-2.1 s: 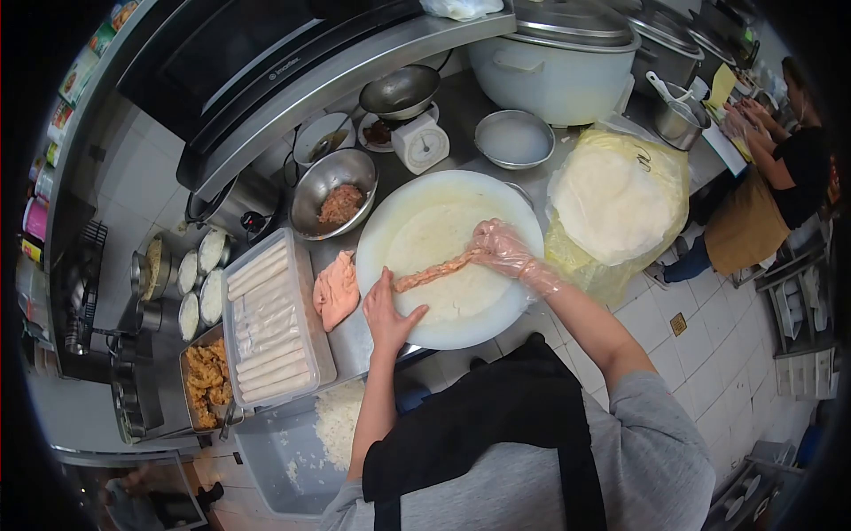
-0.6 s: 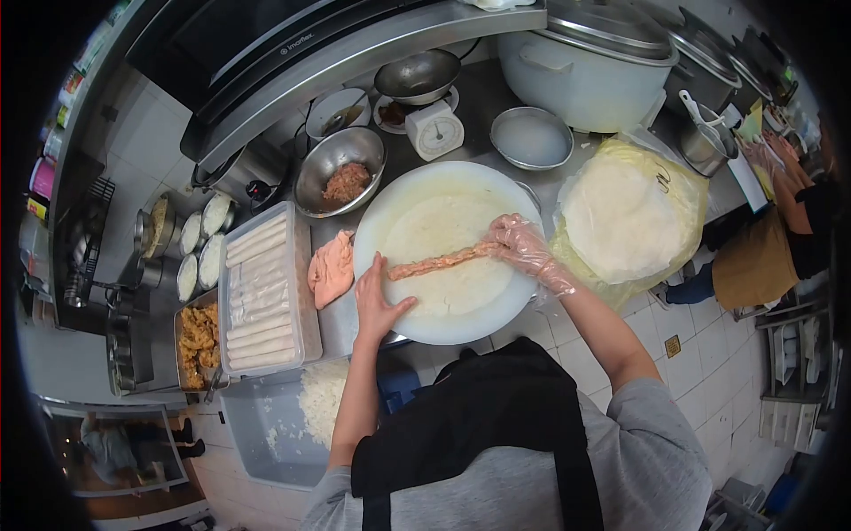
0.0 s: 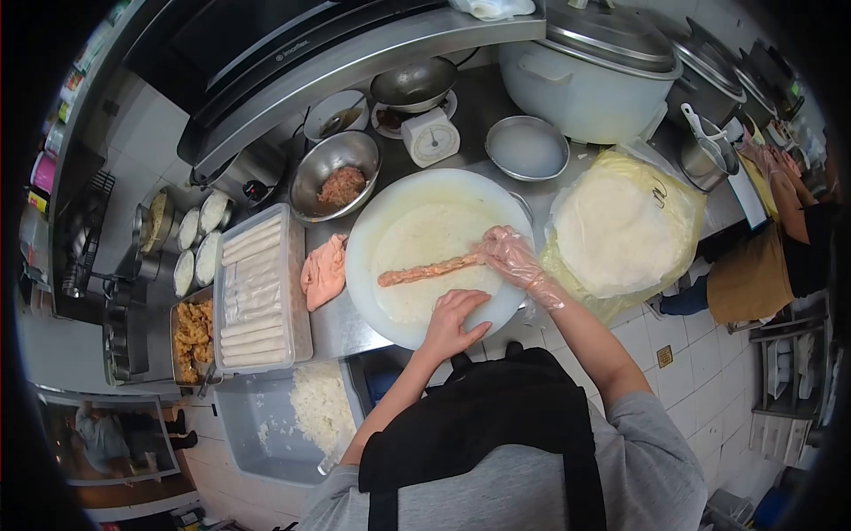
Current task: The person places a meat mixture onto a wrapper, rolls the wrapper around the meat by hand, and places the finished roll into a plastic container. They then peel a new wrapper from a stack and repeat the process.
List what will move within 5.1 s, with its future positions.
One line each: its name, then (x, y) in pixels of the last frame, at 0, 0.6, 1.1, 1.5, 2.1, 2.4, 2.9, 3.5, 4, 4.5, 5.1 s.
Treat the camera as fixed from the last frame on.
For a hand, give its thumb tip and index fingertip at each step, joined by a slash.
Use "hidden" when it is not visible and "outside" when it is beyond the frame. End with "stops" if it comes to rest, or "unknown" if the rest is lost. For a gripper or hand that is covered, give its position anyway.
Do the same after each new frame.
left hand: (487, 326)/(487, 299) (486, 331)/(486, 305) (483, 345)/(483, 319) (484, 345)/(486, 315) (482, 346)/(484, 317) (482, 345)/(487, 316) (482, 343)/(488, 316) (424, 349)/(422, 327) (427, 345)/(426, 323) stops
right hand: (481, 263)/(476, 247) (481, 270)/(474, 249) (422, 278)/(423, 270) (397, 282)/(400, 274) (446, 272)/(448, 261) (478, 264)/(480, 250) (490, 267)/(485, 241) (496, 258)/(490, 240) (464, 267)/(463, 254) (421, 278)/(422, 270) (415, 271)/(415, 268)

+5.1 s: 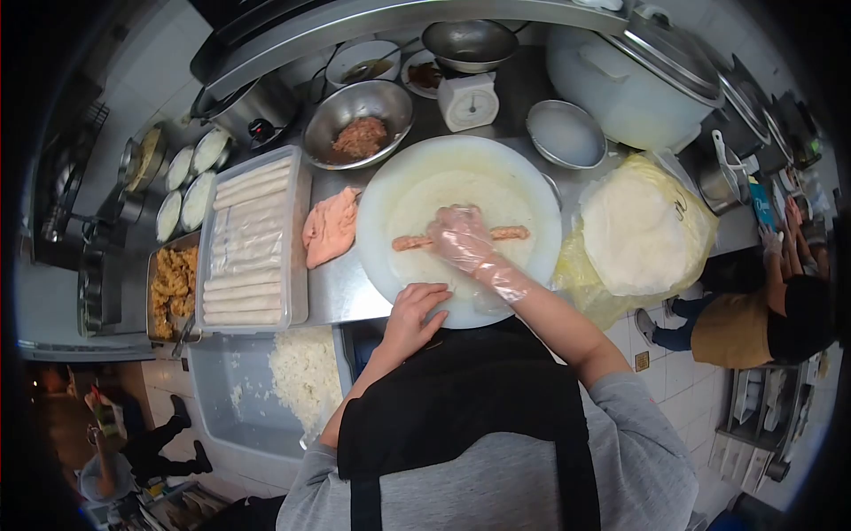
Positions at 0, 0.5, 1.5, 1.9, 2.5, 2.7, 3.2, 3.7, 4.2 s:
round spring roll wrapper: (459, 228) (459, 228) (459, 228) (459, 235) (461, 220) (459, 206) (459, 210) (458, 215) (467, 217)
left hand: (445, 315)/(447, 296) (447, 309)/(450, 287) (432, 304)/(435, 283) (441, 298)/(440, 287) (433, 214)/(426, 211) (426, 192)/(420, 186) (434, 229)/(433, 201) (423, 245)/(422, 224) (465, 240)/(458, 222)
right hand: (437, 238)/(438, 235) (512, 244)/(513, 220) (519, 241)/(515, 219) (520, 286)/(519, 250) (506, 229)/(504, 213) (503, 223)/(496, 193) (507, 194)/(504, 178) (510, 233)/(509, 212) (491, 227)/(493, 217)

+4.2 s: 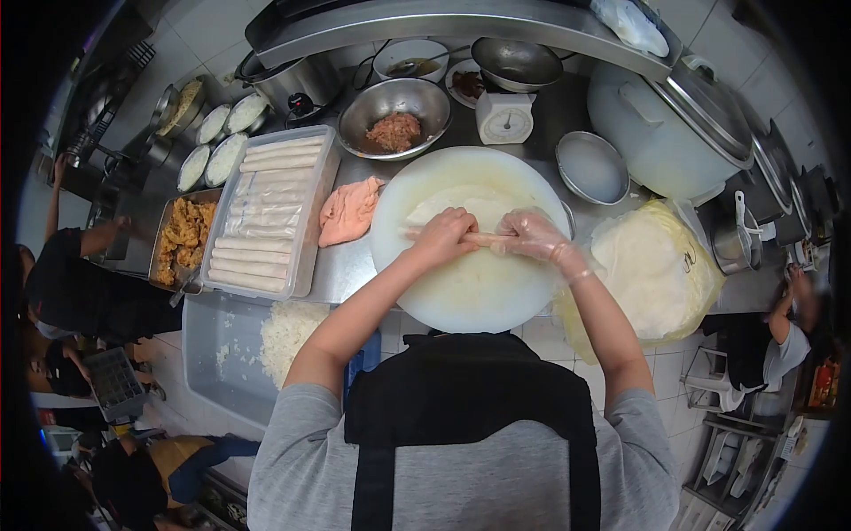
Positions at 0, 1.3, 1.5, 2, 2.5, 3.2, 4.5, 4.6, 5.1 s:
round spring roll wrapper: (481, 228) (469, 227) (468, 225) (471, 231) (459, 228) (464, 231) stops
left hand: (475, 250)/(472, 232) (503, 255)/(497, 241) (499, 256)/(496, 242) (458, 254)/(456, 235) (424, 250)/(423, 234) (445, 253)/(441, 237) (519, 261)/(512, 244) (525, 262)/(518, 246) (539, 267)/(532, 250)
right hand: (503, 242)/(506, 233) (492, 198)/(501, 207) (491, 198)/(502, 208) (454, 196)/(465, 196) (454, 196)/(465, 198) (457, 199)/(463, 197) (476, 191)/(483, 200) stops

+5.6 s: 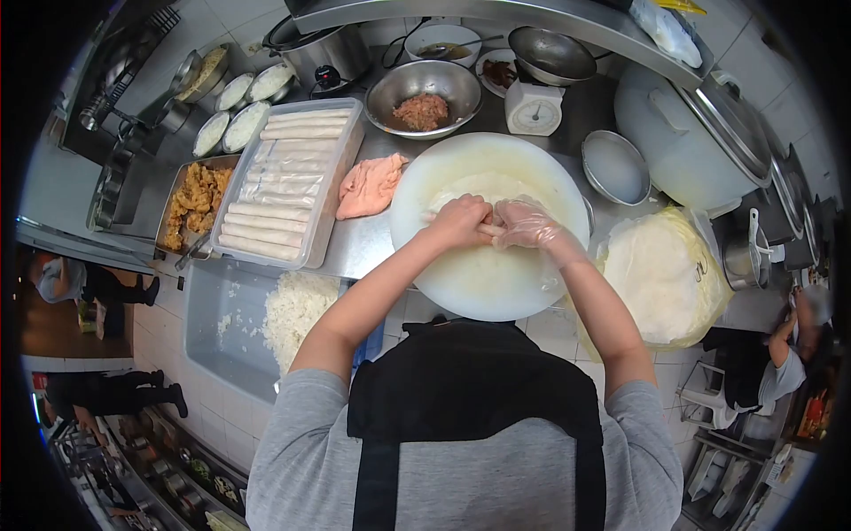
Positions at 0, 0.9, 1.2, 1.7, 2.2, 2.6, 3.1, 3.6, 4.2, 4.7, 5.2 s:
round spring roll wrapper: (489, 220) (493, 218) (495, 217) (497, 210) (498, 201) (486, 233) stops
left hand: (488, 241)/(482, 224) (439, 216)/(441, 208) (478, 243)/(496, 213) (486, 231)/(496, 196) (490, 211)/(505, 200) (479, 239)/(496, 227) (502, 284)/(506, 239) (504, 287)/(497, 237) (505, 287)/(494, 240) stops
right hand: (499, 238)/(505, 227) (549, 237)/(556, 234) (550, 234)/(554, 230) (545, 233)/(548, 223) (543, 219)/(544, 209) (534, 248)/(534, 235) (617, 181)/(623, 175) (589, 190)/(603, 193) (519, 234)/(526, 213) (578, 193)/(590, 184) (564, 186)/(578, 179)

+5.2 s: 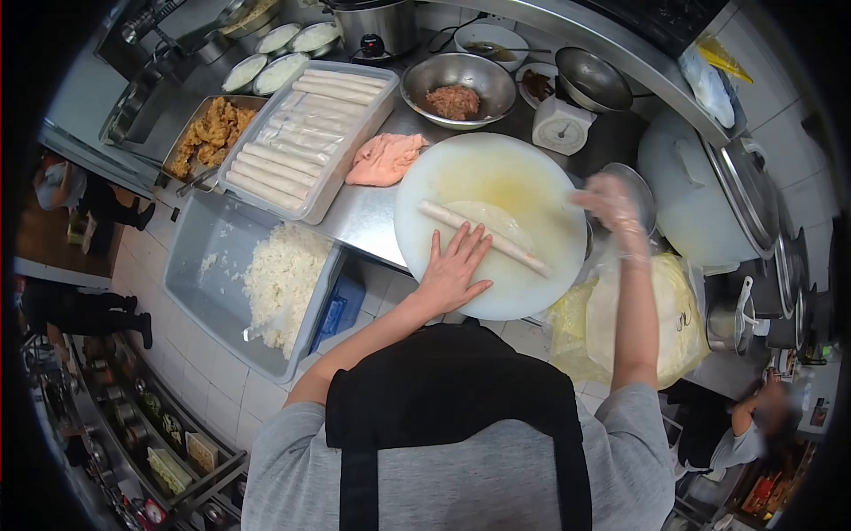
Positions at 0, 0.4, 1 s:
right hand: (572, 205)/(588, 202) (492, 223)/(504, 205) (498, 219)/(508, 199)

